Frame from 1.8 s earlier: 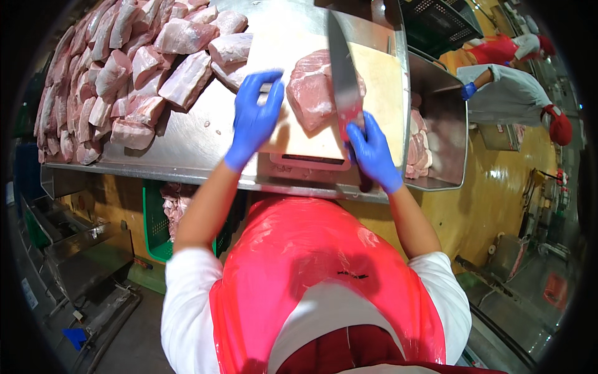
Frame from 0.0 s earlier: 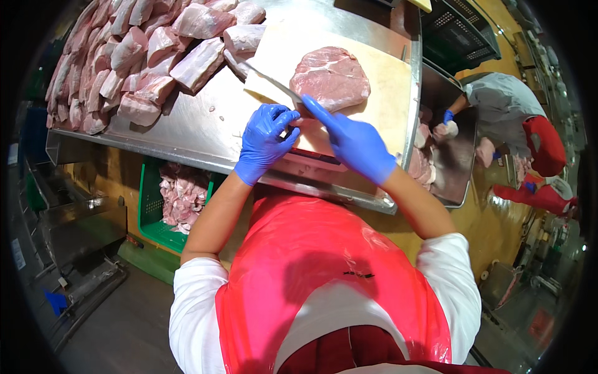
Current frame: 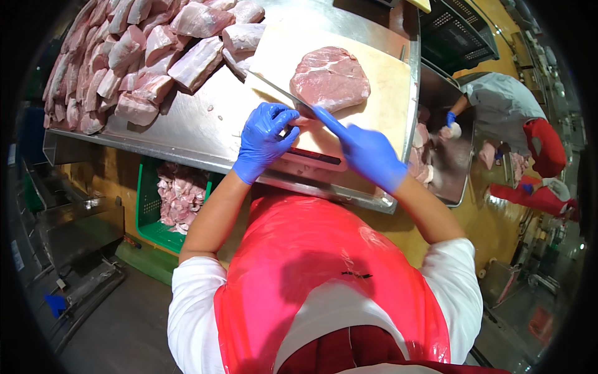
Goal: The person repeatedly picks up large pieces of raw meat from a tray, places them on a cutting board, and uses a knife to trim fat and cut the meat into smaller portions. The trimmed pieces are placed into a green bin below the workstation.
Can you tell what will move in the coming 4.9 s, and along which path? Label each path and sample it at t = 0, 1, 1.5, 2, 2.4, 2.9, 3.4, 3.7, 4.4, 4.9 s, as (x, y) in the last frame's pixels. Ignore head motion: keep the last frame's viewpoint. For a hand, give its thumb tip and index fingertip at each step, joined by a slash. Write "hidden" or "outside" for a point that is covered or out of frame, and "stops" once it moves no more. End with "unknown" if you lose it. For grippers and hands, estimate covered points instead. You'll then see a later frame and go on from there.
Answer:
large black-handled butcher knife: (304, 105) (414, 108) (386, 116) (357, 118) (360, 73) (348, 104) (341, 161) (345, 97) (383, 86) (344, 93)
round marbled piece of pork: (330, 79) (364, 79) hidden hidden hidden hidden hidden hidden hidden hidden
lean rectangular block of pork loin: hidden hidden hidden (237, 22) (317, 73) (330, 79) stops
left hand: (294, 127)/(295, 115) (356, 92)/(334, 69) (239, 52)/(242, 39) (199, 16)/(205, 16) (277, 89)/(281, 71) (278, 98)/(277, 86) (275, 112)/(274, 94) (290, 111)/(288, 102) (185, 153)/(176, 137) (286, 80)/(283, 69)
right hand: (346, 143)/(323, 110) (402, 129)/(401, 129) (382, 144)/(381, 153) (346, 147)/(340, 153) (358, 93)/(350, 99) (351, 133)/(354, 130) (363, 203)/(364, 164) (345, 136)/(363, 93) (380, 114)/(385, 90) (337, 112)/(348, 83)

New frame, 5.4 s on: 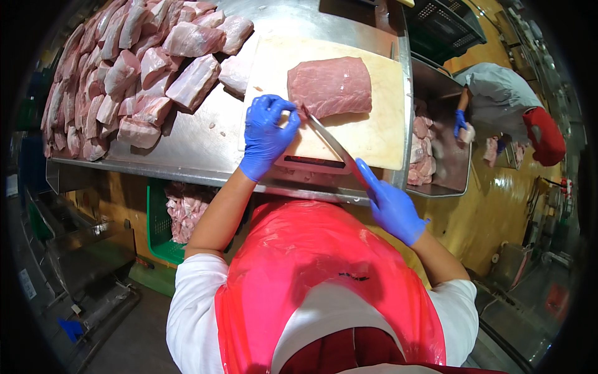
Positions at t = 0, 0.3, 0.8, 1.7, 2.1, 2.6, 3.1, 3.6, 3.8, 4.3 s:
large black-handled butcher knife: (339, 151) (357, 126) (334, 146) (306, 117) (342, 112) (382, 54) (313, 112) (339, 192) (379, 147) (302, 116)
small fatty pork trimming: hidden hidden (314, 141) (303, 140) (188, 192) hidden hidden hidden hidden hidden
left hand: (290, 113)/(288, 104) (293, 107)/(284, 100) (266, 102)/(262, 99) (300, 156)/(301, 143) (187, 203)/(180, 192) (298, 69)/(302, 59) (291, 97)/(290, 91) (287, 97)/(285, 85) (292, 103)/(288, 98) (278, 106)/(275, 104)
right hand: (372, 194)/(361, 160) (367, 171)/(376, 132) (359, 195)/(344, 153) (342, 164)/(323, 127) (365, 135)/(360, 107) (370, 67)/(374, 63) (319, 136)/(328, 100) (365, 224)/(365, 184) (371, 185)/(383, 147) (317, 168)/(316, 123)

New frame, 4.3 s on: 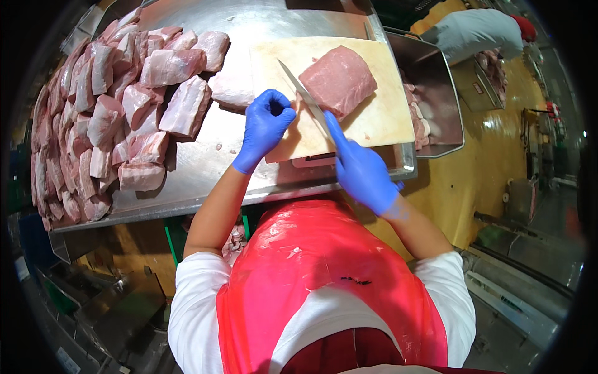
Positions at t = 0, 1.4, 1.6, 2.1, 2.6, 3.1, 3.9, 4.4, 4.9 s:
large black-handled butcher knife: (318, 114) (301, 89) (346, 147) (357, 102) (310, 89) (351, 136) (340, 67) (313, 96) (400, 123)
lean rectangular block of pork loin: (338, 82) (338, 82) (338, 82) (338, 82) (338, 82) (338, 82) (316, 92) (332, 83) (332, 83)
left hand: (288, 110)/(285, 109) (275, 134)/(273, 129) (272, 136)/(267, 129) (302, 130)/(296, 119) (304, 134)/(299, 130) (302, 138)/(298, 134) (296, 72)/(287, 58) (321, 127)/(320, 119) (315, 131)/(311, 116)
right hand: (344, 159)/(335, 118) (328, 123)/(316, 87) (377, 171)/(359, 139) (376, 134)/(372, 96) (330, 121)/(314, 79) (391, 159)/(360, 136) (335, 86)/(336, 73) (343, 125)/(329, 91) (417, 155)/(410, 124)

